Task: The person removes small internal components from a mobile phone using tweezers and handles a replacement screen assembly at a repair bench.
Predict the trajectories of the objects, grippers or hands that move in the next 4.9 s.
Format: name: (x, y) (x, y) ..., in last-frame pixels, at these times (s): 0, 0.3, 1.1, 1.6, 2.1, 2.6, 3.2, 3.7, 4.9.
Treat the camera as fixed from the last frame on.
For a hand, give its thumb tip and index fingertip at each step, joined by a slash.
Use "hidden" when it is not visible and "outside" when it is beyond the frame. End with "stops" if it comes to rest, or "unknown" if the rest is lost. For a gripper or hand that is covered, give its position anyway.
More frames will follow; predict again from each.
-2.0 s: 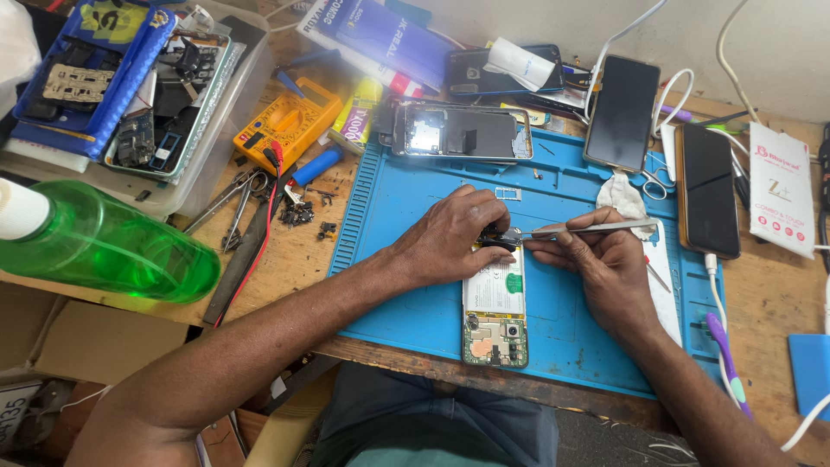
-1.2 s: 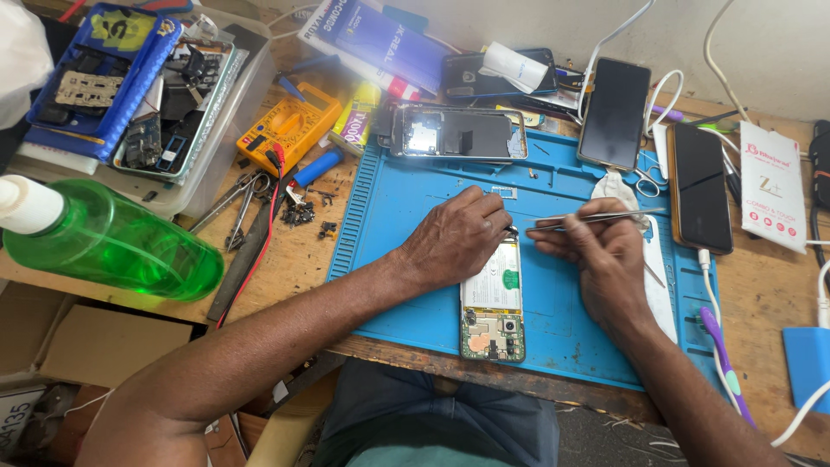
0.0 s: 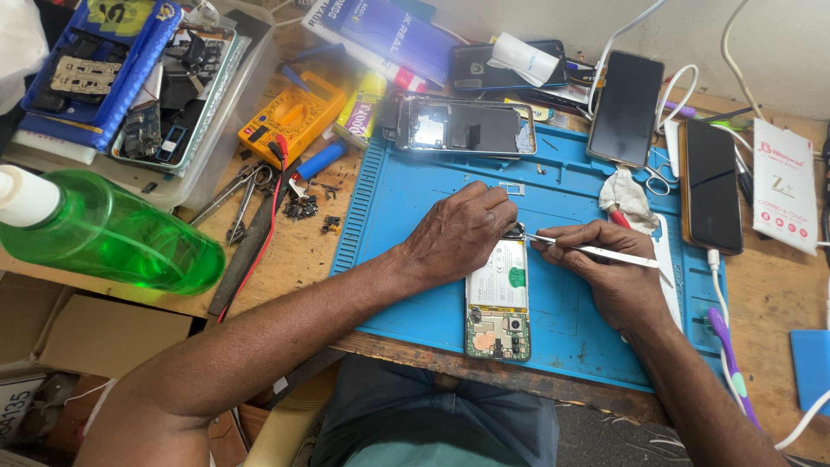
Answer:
opened phone chassis with battery: (498, 294) (498, 296) (496, 295) (494, 295) (492, 296) (491, 289) (495, 286) (495, 286) (498, 241)
metal tweezers: (593, 250) (589, 251) (584, 247) (542, 258) (594, 209) (510, 128) (583, 258) stops
small black speaker module: (512, 231) (512, 231) (496, 233) (496, 234) (548, 186) (491, 131) stops
small green circuit board: hidden hidden hidden hidden (495, 229) (495, 229) (495, 229) (495, 229) (544, 189)
left hand: (506, 227)/(497, 225) (507, 229)/(499, 226) (496, 247)/(506, 223) (487, 235)/(499, 210) (490, 249)/(495, 233) (487, 243)/(499, 227) (471, 209)/(473, 201) (469, 283)/(459, 239) (498, 177)/(553, 219)
right hand: (560, 255)/(560, 245) (553, 258)/(554, 249) (554, 242)/(544, 233) (517, 252)/(513, 231) (556, 200)/(550, 195) (506, 142)/(501, 118) (563, 280)/(583, 246) (466, 350)/(514, 257) (570, 187)/(576, 171)

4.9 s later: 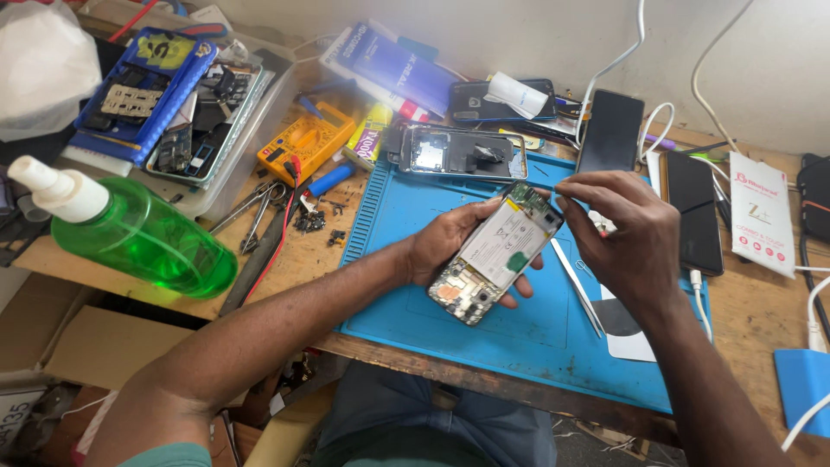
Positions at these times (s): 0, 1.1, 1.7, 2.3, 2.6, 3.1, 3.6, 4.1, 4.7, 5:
opened phone chassis with battery: (495, 254) (481, 267) (478, 271) (481, 270) (483, 282) (471, 283) (469, 287) stops
metal tweezers: (576, 285) (576, 285) (576, 285) (576, 285) (576, 285) (608, 197) (536, 205) (537, 209) (529, 211) (527, 213)
small green circuit board: (534, 204) (519, 213) (523, 220) (527, 227) (527, 237) (516, 248) (514, 254) (515, 256) stops
left hand: (495, 194)/(545, 233) (491, 206)/(527, 250) (500, 214)/(520, 261) (496, 217)/(533, 223) (505, 239)/(520, 234) (498, 247)/(504, 257) (497, 253)/(500, 267) (498, 258)/(500, 270) stops
right hand: (558, 203)/(563, 189) (528, 229)/(528, 196) (524, 234)/(522, 181) (594, 225)/(593, 201) (602, 284)/(610, 273) (611, 262)/(613, 236) (543, 235)/(537, 226) (546, 241)/(541, 234) (545, 236)/(535, 233) (544, 236)/(541, 216)

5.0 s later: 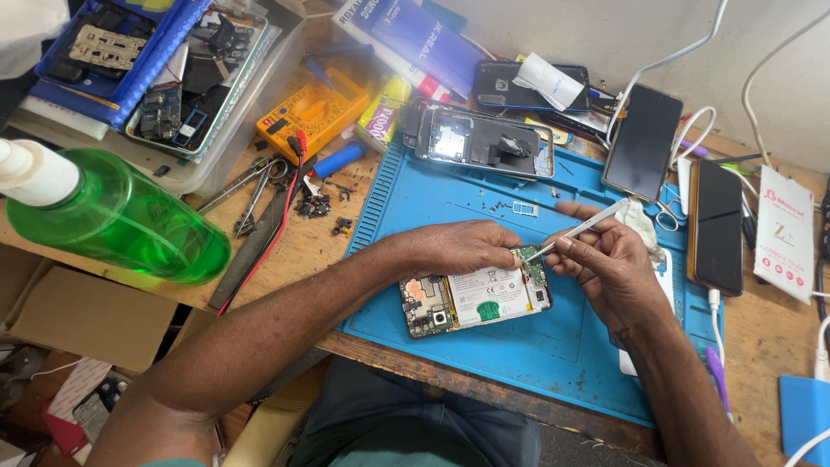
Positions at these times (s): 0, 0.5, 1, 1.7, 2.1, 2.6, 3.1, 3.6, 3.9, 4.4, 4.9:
metal tweezers: (578, 230) (578, 225) (581, 223) (589, 340) (580, 326) (582, 341) (574, 321) (654, 308) (696, 322) (560, 247) (602, 277)
small green circuit board: (533, 266) (532, 264) (535, 266) (533, 251) (534, 251) (534, 251) (537, 257) (574, 256) (544, 319) stops
left hand: (513, 265)/(515, 275) (510, 261)/(508, 274) (527, 245)/(511, 275) (519, 228)/(515, 263) (518, 227)/(514, 261) (518, 228)/(515, 261) (519, 230)/(514, 265) (516, 234)/(515, 258) (518, 238)/(513, 263) (513, 243)/(518, 246) (505, 257)/(516, 261)
right hand: (567, 243)/(563, 218) (569, 232)/(583, 206) (567, 232)/(582, 206) (566, 325)/(560, 306) (559, 323)/(555, 306) (557, 324)/(556, 309) (548, 320)/(549, 293) (628, 291)/(623, 273) (676, 292)/(650, 278) (533, 264)/(529, 251) (574, 264)/(570, 237)

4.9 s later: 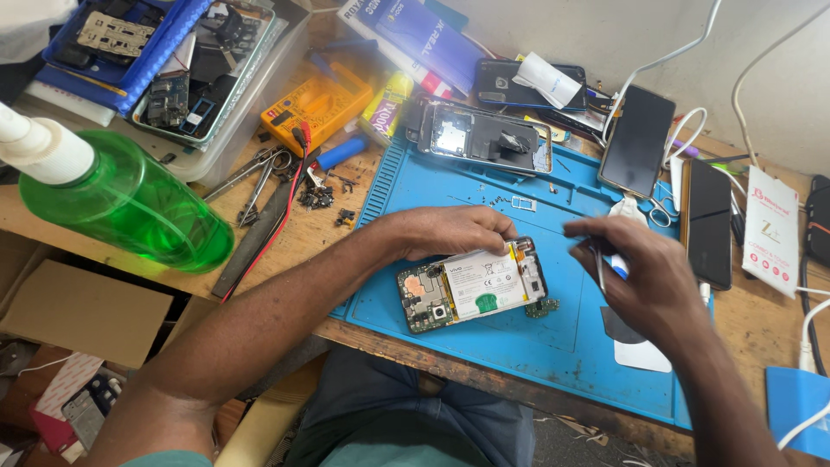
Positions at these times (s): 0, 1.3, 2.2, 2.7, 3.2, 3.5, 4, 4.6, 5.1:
opened phone chassis with battery: (472, 285) (533, 211) (634, 183) (571, 233) (499, 185) (526, 228) (569, 265) (511, 285) (513, 288)
metal tweezers: (598, 263) hidden (660, 356) stops
small green circuit board: (542, 307) (542, 307) (542, 307) (542, 307) (540, 307) (597, 275) hidden hidden (596, 281)
grey-backed screen panel: hidden (506, 224) (399, 251) (391, 254) (391, 254) (391, 254) (413, 249) (385, 214) (385, 214)
left hand: (503, 251)/(513, 255) (487, 185)/(492, 146) (429, 214)/(429, 197) (514, 217)/(524, 194) (470, 233)/(458, 206) (514, 284)/(497, 230) (436, 283)/(434, 204) (442, 277)/(452, 227) (459, 303)/(473, 226)
right hand: (570, 256)/(567, 231) (521, 265)/(555, 207) (690, 218)/(627, 190) (732, 200)/(594, 225) (545, 321)/(546, 299) (602, 274)/(614, 256) (596, 277)/(583, 247) (526, 270)/(512, 257) (563, 311)/(573, 253)

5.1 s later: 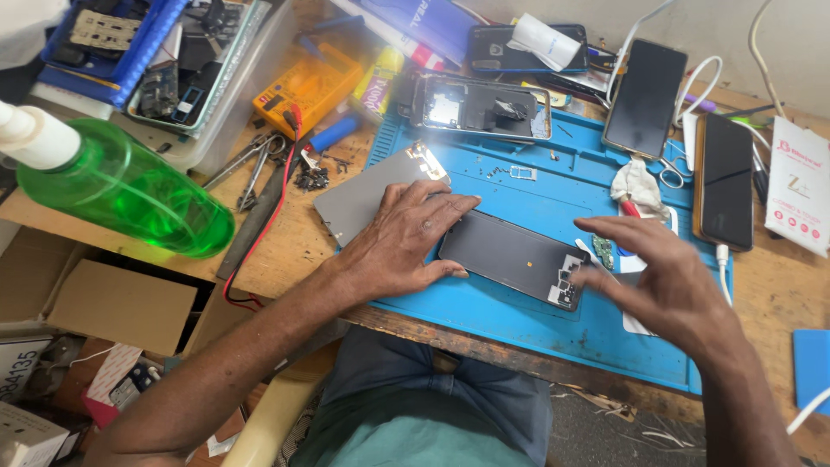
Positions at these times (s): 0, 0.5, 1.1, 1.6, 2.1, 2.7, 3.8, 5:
opened phone chassis with battery: (514, 258) (489, 217) (501, 254) (501, 254) (499, 254) (492, 253) (498, 260) (501, 261)
metal tweezers: (587, 253) (587, 253) (587, 253) (680, 270) (594, 236) (530, 237) (592, 221) (584, 224)
left hand: (461, 277)/(472, 199) (440, 251)/(445, 154) (441, 288)/(446, 195) (425, 267)/(432, 195) (457, 280)/(459, 230) (452, 282)/(457, 230) (470, 224)/(466, 222) (473, 224)/(467, 219)
right hand: (567, 281)/(577, 222) (535, 281)/(543, 183) (597, 283)/(609, 241) (677, 283)/(694, 243) (567, 237)/(565, 223) (511, 245)/(507, 226) (563, 221)/(567, 203) (557, 228)/(559, 211)

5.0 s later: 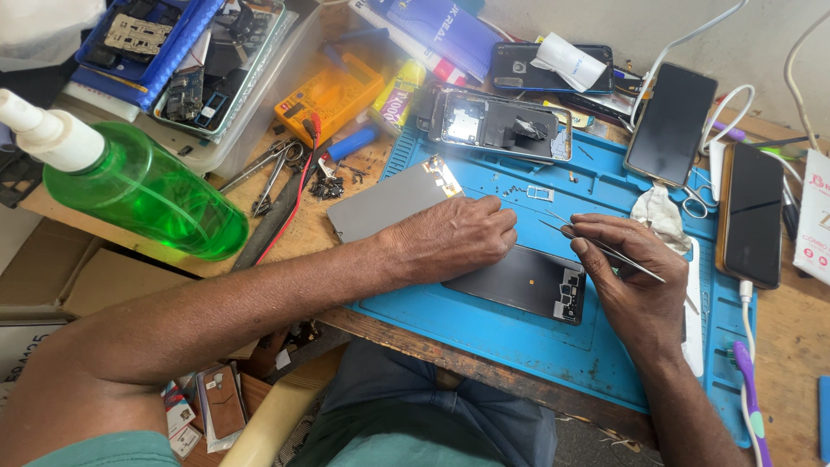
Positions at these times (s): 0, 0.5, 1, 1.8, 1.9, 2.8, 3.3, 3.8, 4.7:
opened phone chassis with battery: (515, 279) (513, 277) (513, 277) (514, 276) (515, 279) (528, 299) stops
metal tweezers: (603, 248) (599, 248) (588, 283) (628, 267) (629, 278) (592, 303) (592, 306) (558, 297) (531, 299)
left hand: (488, 240)/(482, 234) (495, 234)/(489, 228) (490, 217)/(483, 218) (462, 303)/(474, 232) (467, 308)/(474, 242) (489, 347)/(487, 277) (483, 348)/(483, 277) (476, 346)/(459, 278) (470, 345)/(455, 287)
right hand: (575, 248)/(577, 231) (571, 248)/(572, 230) (551, 261)/(536, 239) (585, 260)/(585, 241) (581, 272)/(584, 248) (557, 288)/(561, 271) (549, 284)/(550, 267) (520, 285)/(519, 268) (500, 289)/(500, 270)

